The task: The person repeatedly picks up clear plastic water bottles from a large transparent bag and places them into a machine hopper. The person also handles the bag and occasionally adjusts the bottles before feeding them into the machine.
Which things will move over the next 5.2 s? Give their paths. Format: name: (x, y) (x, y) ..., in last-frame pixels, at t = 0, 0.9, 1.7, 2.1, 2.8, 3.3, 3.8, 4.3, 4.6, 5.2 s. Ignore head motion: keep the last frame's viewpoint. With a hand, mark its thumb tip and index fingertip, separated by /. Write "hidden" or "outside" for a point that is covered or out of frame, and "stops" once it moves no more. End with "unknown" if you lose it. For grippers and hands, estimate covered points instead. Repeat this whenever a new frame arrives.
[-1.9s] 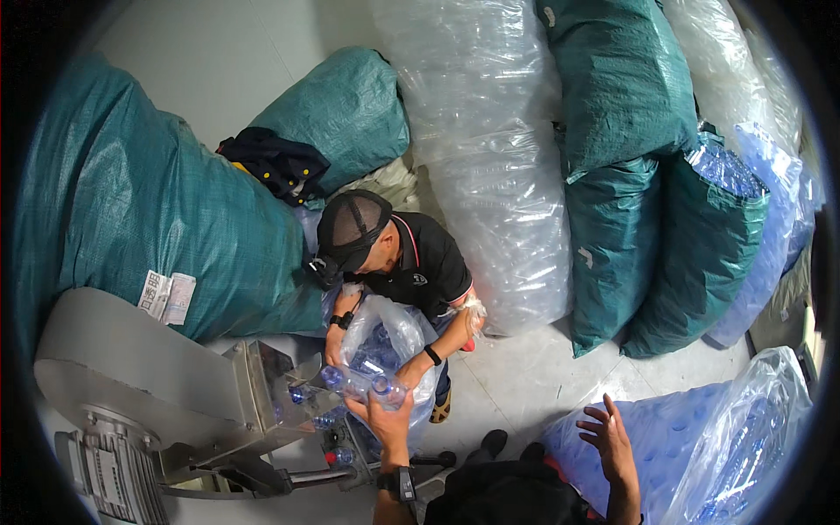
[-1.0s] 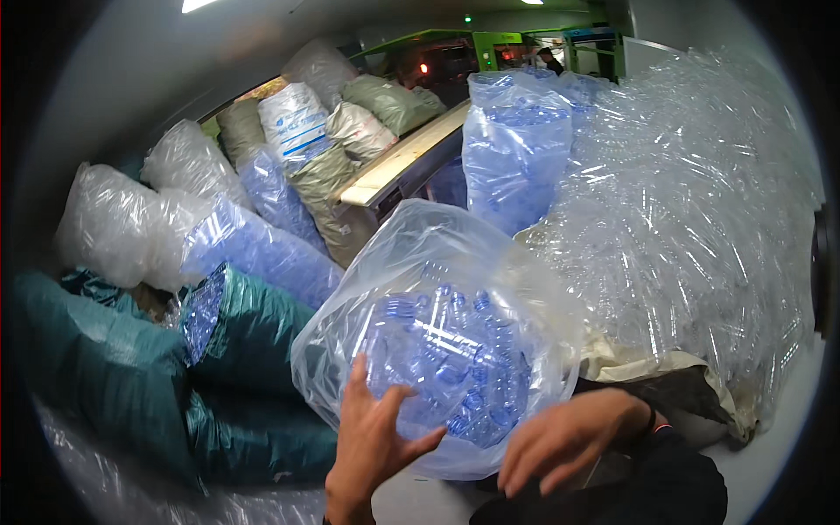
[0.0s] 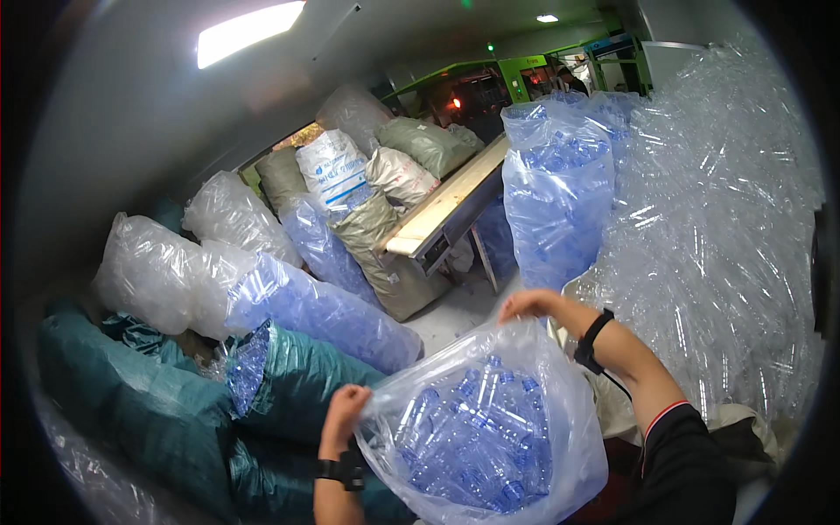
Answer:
large clear bag of blue bottles: (479, 427) (491, 438) (505, 453) (504, 449) stops
left hand: (371, 393)/(369, 401) (415, 502)/(408, 492) outside outside outside outside/(452, 519) outside outside outside outside
right hand: (501, 323)/(502, 324) (569, 390)/(579, 347) (613, 448)/(608, 441) (609, 450)/(596, 448) (590, 480)/(586, 472) (580, 487)/(570, 480) (595, 476)/(589, 474) (618, 495)/(614, 496) (625, 493)/(623, 495) (598, 498)/(593, 498)

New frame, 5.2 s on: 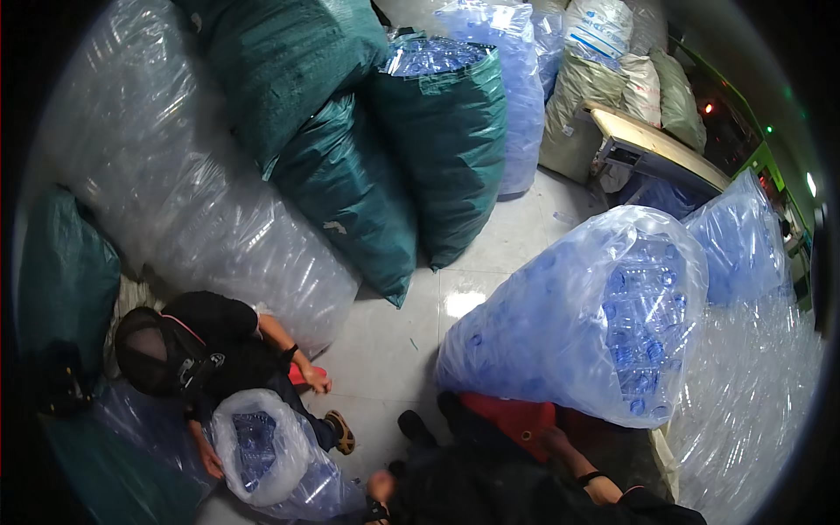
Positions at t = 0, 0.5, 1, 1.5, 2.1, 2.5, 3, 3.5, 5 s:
left hand: (386, 472)/(388, 474) (398, 471)/(397, 469) (388, 481)/(389, 480) (394, 484)/(392, 482) (407, 494)/(410, 492) outside outside outside (499, 480)/(495, 478)
right hand: (538, 437)/(535, 432) (533, 430)/(529, 427) (499, 407)/(496, 408) (501, 427)/(498, 425) (497, 404)/(490, 402) (503, 407)/(496, 405) (507, 391)/(500, 390) (498, 389)/(487, 388) (434, 372)/(432, 371)

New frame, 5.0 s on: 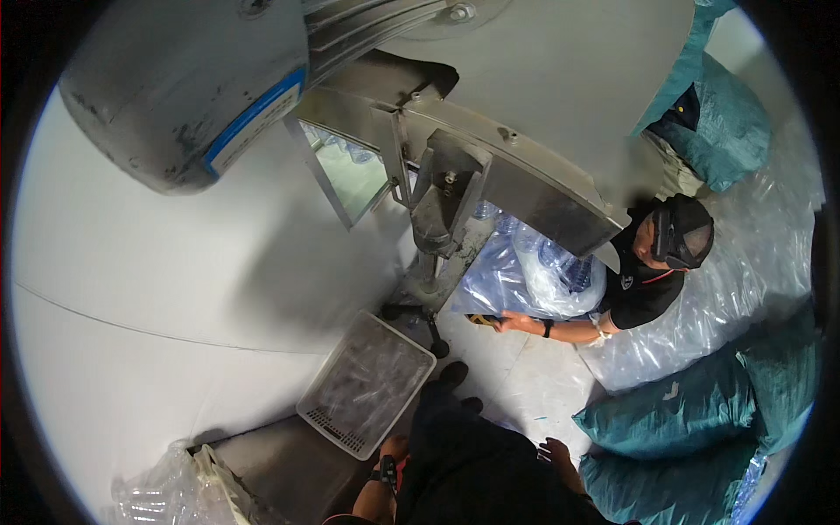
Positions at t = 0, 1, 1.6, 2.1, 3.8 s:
left hand: (408, 443)/(407, 439) (403, 435)/(402, 429) (484, 381)/(484, 377) (561, 424)/(559, 420) (442, 389)/(437, 381)
right hand: (549, 441)/(545, 438) (537, 448)/(533, 444) (514, 441)/(511, 436) (502, 456)/(499, 452) (470, 452)/(474, 451)

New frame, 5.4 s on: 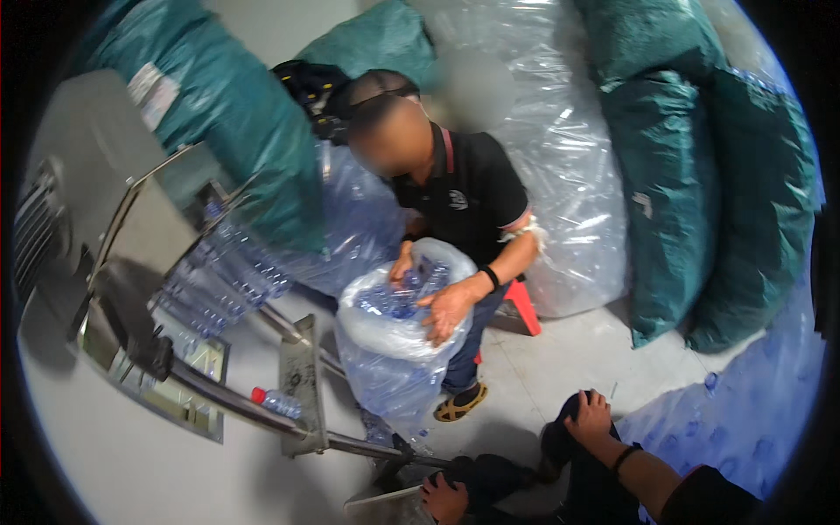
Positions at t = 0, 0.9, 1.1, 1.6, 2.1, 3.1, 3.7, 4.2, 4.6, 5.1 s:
right hand: (568, 421)/(585, 392) (583, 413)/(599, 390) stops

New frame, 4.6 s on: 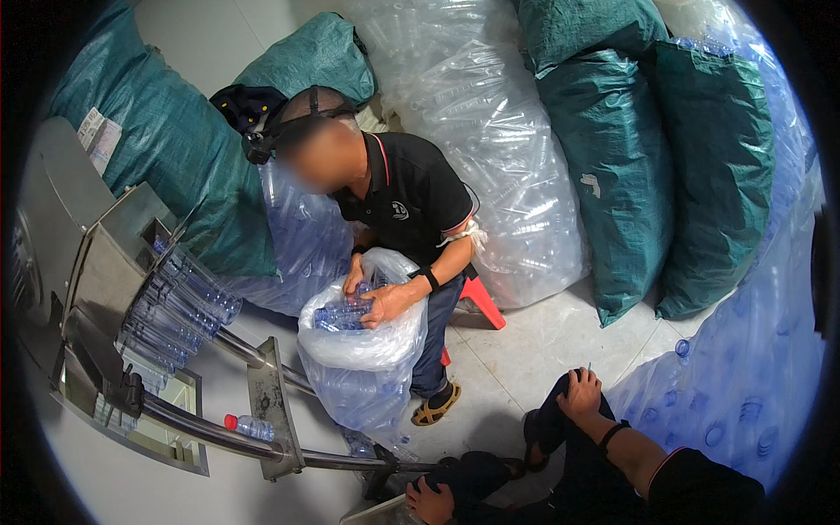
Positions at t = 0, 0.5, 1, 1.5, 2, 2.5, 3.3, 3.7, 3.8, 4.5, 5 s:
left hand: (444, 485)/(422, 478) (443, 485)/(422, 478) (443, 485)/(422, 479) (443, 486)/(422, 480) (444, 486)/(422, 479) (444, 485)/(422, 479) (503, 393)/(491, 373) (651, 280)/(650, 256) (666, 271)/(665, 249) unknown
right hand: (560, 399)/(574, 372) (560, 398)/(574, 373) (560, 398)/(574, 373) (560, 398)/(574, 372) (560, 398)/(574, 372) (560, 398)/(574, 373) (538, 406)/(552, 398) (631, 439)/(629, 452) (634, 451)/(628, 464) unknown

